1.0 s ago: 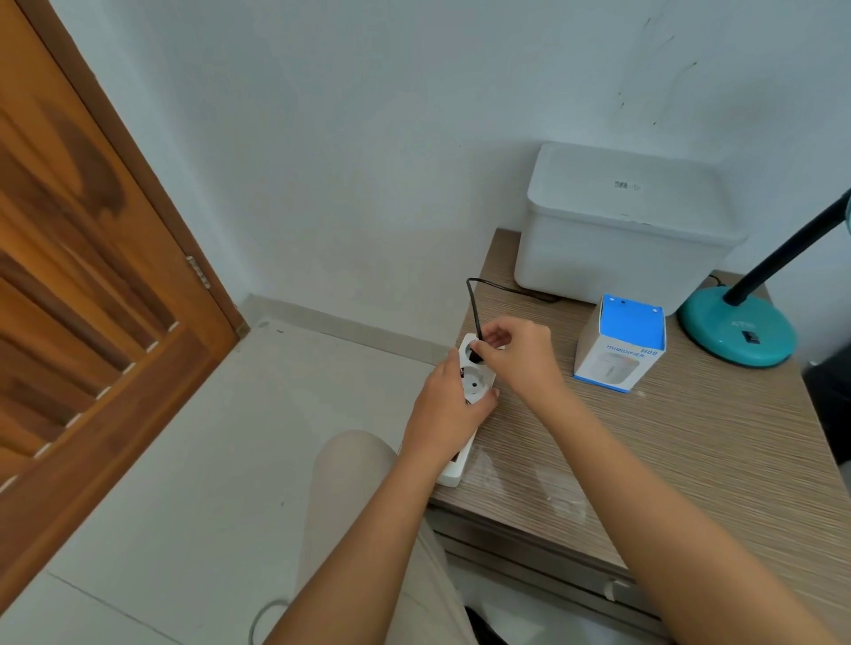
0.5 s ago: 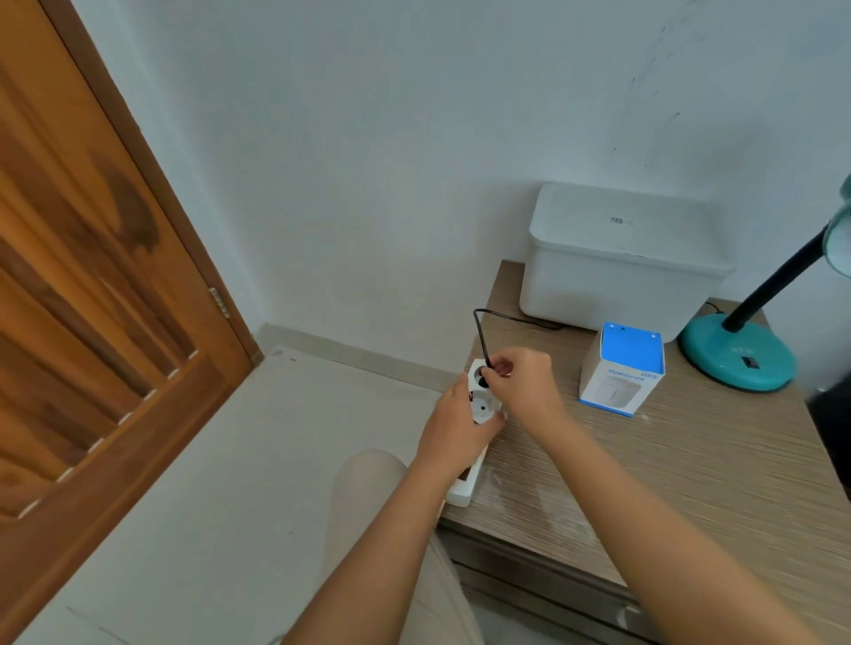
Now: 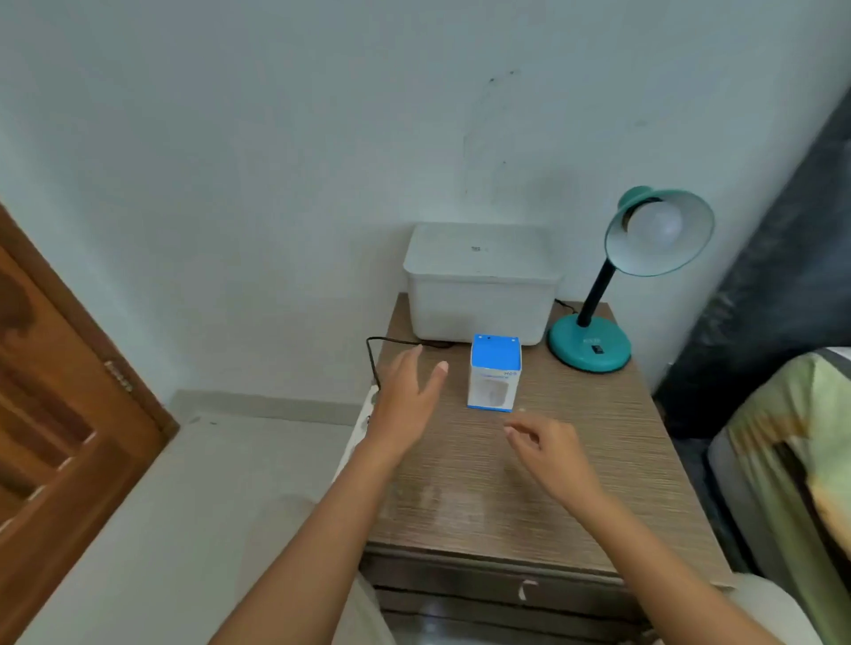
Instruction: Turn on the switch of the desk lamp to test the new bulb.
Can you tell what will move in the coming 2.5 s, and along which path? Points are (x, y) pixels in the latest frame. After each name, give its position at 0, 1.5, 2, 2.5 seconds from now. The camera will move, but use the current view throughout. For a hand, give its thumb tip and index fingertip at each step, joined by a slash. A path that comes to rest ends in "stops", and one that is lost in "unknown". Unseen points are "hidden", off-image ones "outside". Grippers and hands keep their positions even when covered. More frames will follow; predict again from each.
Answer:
left hand: (441, 361)/(419, 342) (594, 355)/(564, 328) stops
right hand: (508, 427)/(499, 424) (605, 343)/(632, 327) stops

